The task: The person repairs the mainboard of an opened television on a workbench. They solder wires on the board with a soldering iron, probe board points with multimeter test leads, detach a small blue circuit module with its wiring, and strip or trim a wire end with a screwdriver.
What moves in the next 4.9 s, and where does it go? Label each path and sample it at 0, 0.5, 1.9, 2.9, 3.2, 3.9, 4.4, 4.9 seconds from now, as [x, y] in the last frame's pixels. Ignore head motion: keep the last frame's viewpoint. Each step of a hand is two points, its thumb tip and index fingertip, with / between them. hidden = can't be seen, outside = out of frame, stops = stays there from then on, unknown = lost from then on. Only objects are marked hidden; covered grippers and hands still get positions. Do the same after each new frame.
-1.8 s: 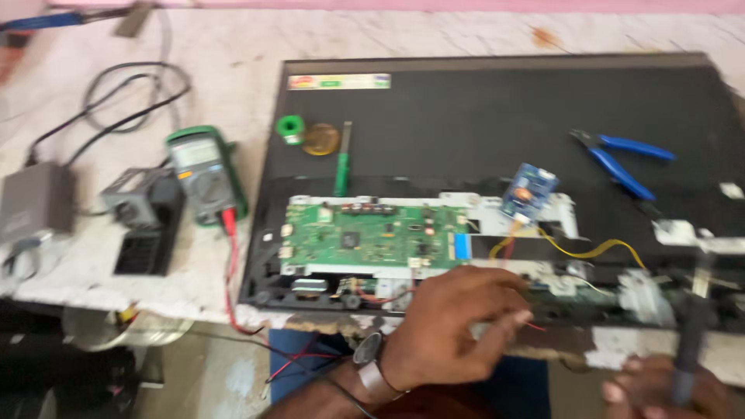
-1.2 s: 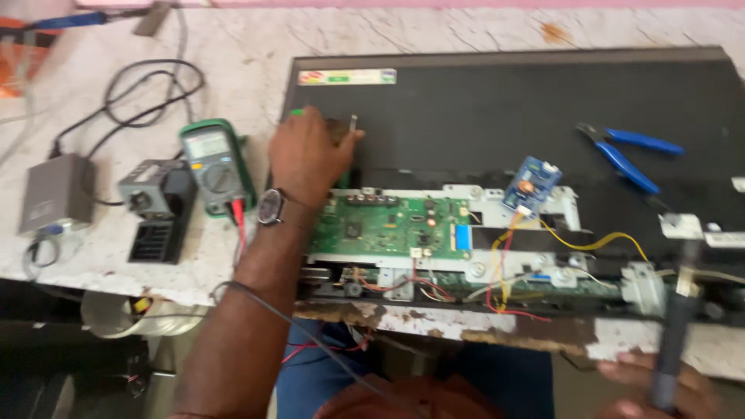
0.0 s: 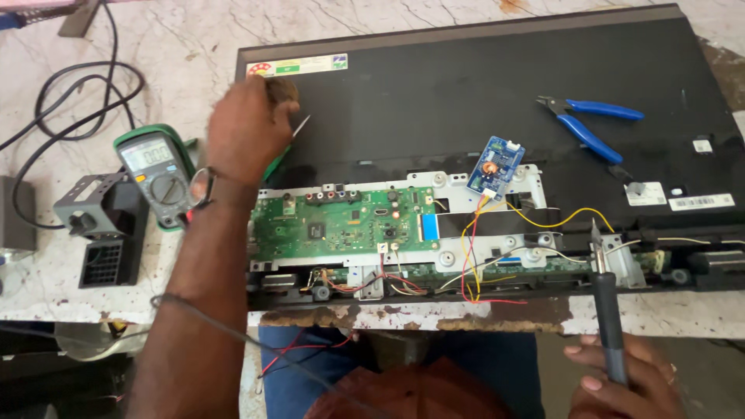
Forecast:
soldering iron: [608, 312] [644, 325] [593, 299] [461, 305] [460, 307] [458, 311] [591, 343] [657, 382]
round flux tin: [283, 93] [426, 244] [419, 240] stops
green solder spool: [235, 115] [235, 115] [238, 106] [311, 310] [309, 310] [315, 311] [311, 160] [323, 156]
left hand: [298, 95]/[270, 85] [429, 272]/[417, 227] [257, 109]/[247, 82] [319, 319]/[327, 290] [317, 318]/[326, 289] [320, 321]/[328, 291] [314, 172]/[313, 144] [495, 342]/[484, 290]
right hand: [565, 394]/[576, 371] [614, 400]/[611, 384] [581, 347]/[554, 313] [503, 350]/[494, 322] [501, 354]/[493, 326] [494, 357]/[487, 330] [622, 355]/[586, 347] outside

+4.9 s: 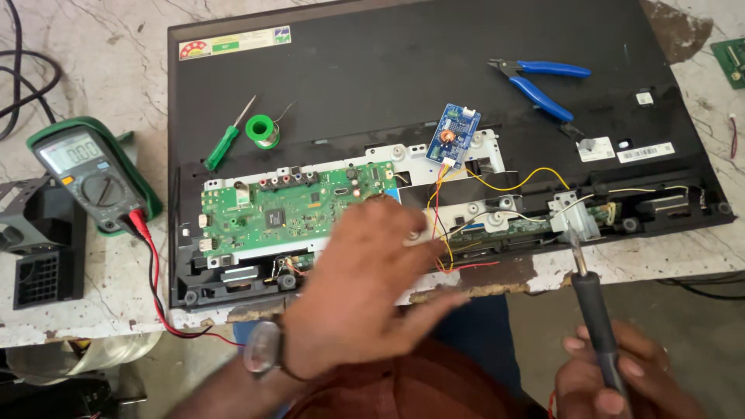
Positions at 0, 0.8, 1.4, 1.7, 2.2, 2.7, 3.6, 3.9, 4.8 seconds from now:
soldering iron: [596, 320] [561, 292] [505, 264] [500, 250] [468, 251] [453, 261] [446, 264] [447, 264] [470, 260]
left hand: [451, 303]/[437, 255] [387, 256]/[387, 248] [362, 232]/[362, 226] [356, 225]/[356, 214] [348, 236]/[347, 221] [361, 243]/[354, 237] [362, 237]/[356, 233] [363, 237]/[357, 232] [355, 237]/[350, 231]
right hand: [614, 385]/[634, 360] [589, 325]/[566, 307] [533, 318]/[537, 286] [528, 302]/[530, 271] [503, 288]/[497, 261] [474, 279]/[474, 255] [468, 277]/[463, 258] [469, 281]/[464, 262] [491, 296]/[480, 264]

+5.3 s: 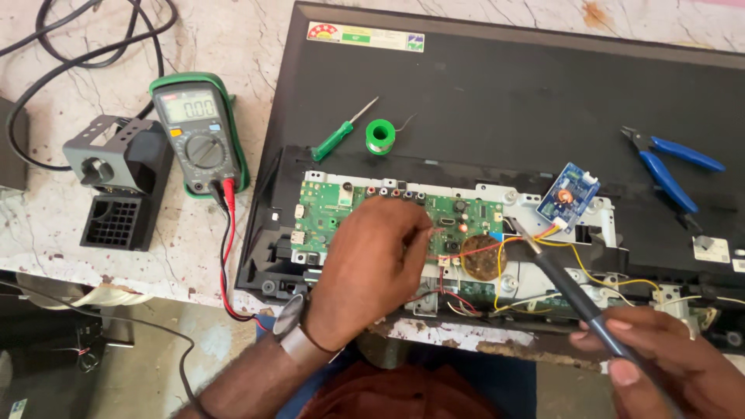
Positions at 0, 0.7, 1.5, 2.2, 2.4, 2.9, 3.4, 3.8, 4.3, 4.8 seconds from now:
soldering iron: [576, 300] [602, 276] [567, 234] [568, 215] [566, 212] [562, 203] [561, 207] [559, 205] [558, 204] [579, 206]
small blue circuit module with wires: [568, 196] [555, 193] [552, 190] [544, 186] [543, 186] [537, 212] [537, 214] [538, 214] [537, 212] [545, 193]
left hand: [425, 235]/[421, 231] [426, 249]/[419, 255] stops
right hand: [619, 362]/[618, 323] [661, 312]/[653, 279] [605, 236]/[586, 216] [609, 212]/[587, 203] [604, 207]/[582, 200] [594, 197]/[574, 192] [596, 196]/[578, 193] [593, 195]/[575, 194] [595, 192]/[574, 190] [625, 198]/[601, 195]

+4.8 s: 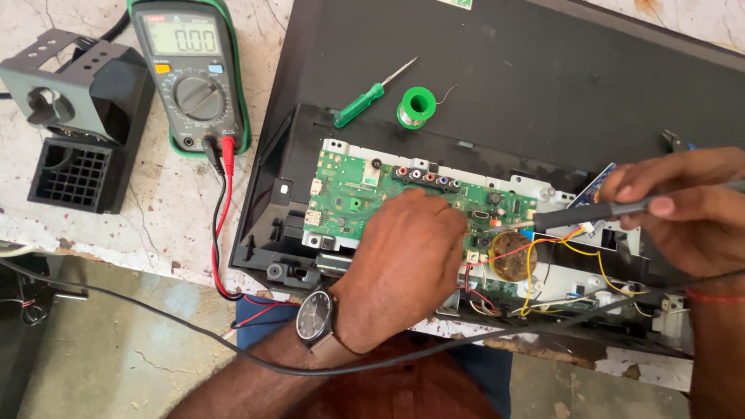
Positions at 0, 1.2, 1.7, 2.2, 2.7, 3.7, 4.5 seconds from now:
soldering iron: [611, 209] [671, 357] [654, 349] [624, 331] [578, 340] [572, 343] [559, 340]
small blue circuit module with wires: [594, 196] [647, 215] [650, 216] [631, 210] [626, 208] [630, 210] [633, 210]
left hand: [455, 243]/[450, 244] [495, 338]/[543, 311] [500, 316]/[526, 316] [492, 261]/[493, 259] [483, 272]/[474, 271] [487, 278]/[474, 278] [490, 276]/[479, 275]
right hand: [664, 208]/[639, 201] outside outside/[690, 399] [657, 374]/[668, 346] [599, 364]/[608, 344] [580, 355]/[592, 332] [571, 362]/[581, 336]

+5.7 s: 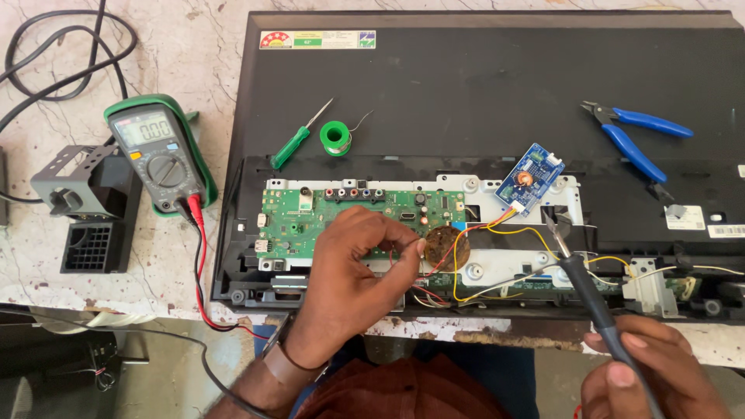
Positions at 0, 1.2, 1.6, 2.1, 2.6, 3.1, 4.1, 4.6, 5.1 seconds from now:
soldering iron: [594, 305] [602, 319] [600, 318] [599, 320] [579, 316] [602, 319] outside outside outside
round flux tin: [446, 248] [459, 250] [451, 237] [434, 199] [416, 144] [410, 139] stops
red and black multimeter test leads: [206, 317] [206, 317] [206, 317] [206, 317] [206, 317] [206, 317] [238, 314] [249, 318] [238, 319]
left hand: [417, 247]/[405, 250] [435, 285]/[480, 199] [437, 252]/[472, 195] [438, 244]/[448, 183] [402, 155]/[421, 116] [407, 296]/[407, 247] [275, 335]/[277, 326] [289, 341]/[289, 339] [282, 330]/[238, 309]
right hand: [623, 361]/[630, 335] [627, 375]/[635, 349] [630, 380]/[637, 352] [623, 378]/[629, 352] [611, 382]/[624, 351] [628, 386]/[640, 359] outside/[1, 236] [40, 228]/[33, 204] [73, 173]/[55, 136]

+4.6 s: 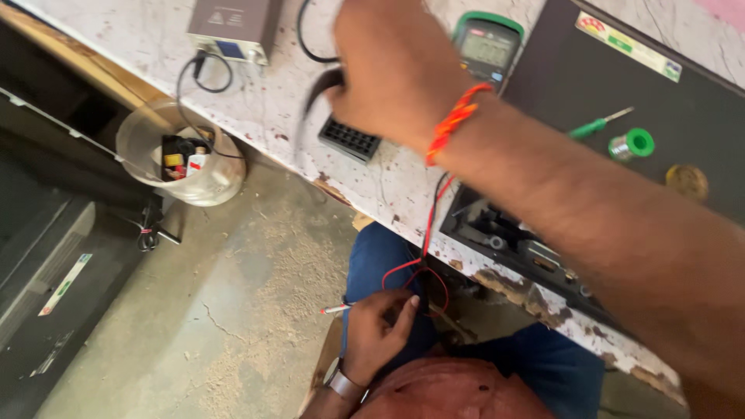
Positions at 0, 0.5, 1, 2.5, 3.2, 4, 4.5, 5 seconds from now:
soldering iron: [329, 80] [340, 92] stops
red and black multimeter test leads: [419, 263] [417, 260] [419, 266] [399, 285] [390, 275] [341, 236] [347, 241] [362, 245]
left hand: [413, 298]/[409, 296] [418, 285]/[388, 247] [418, 289]/[409, 264] [402, 294]/[405, 289] [419, 305]/[397, 265] [373, 346]/[389, 330] [340, 358]/[362, 352] [302, 341]/[339, 351]
right hand: [339, 92]/[356, 67] [426, 61]/[427, 18] [459, 96]/[485, 88] [430, 340]/[436, 275] [386, 300]/[389, 300] [460, 398]/[449, 325] outside/[490, 413] outside

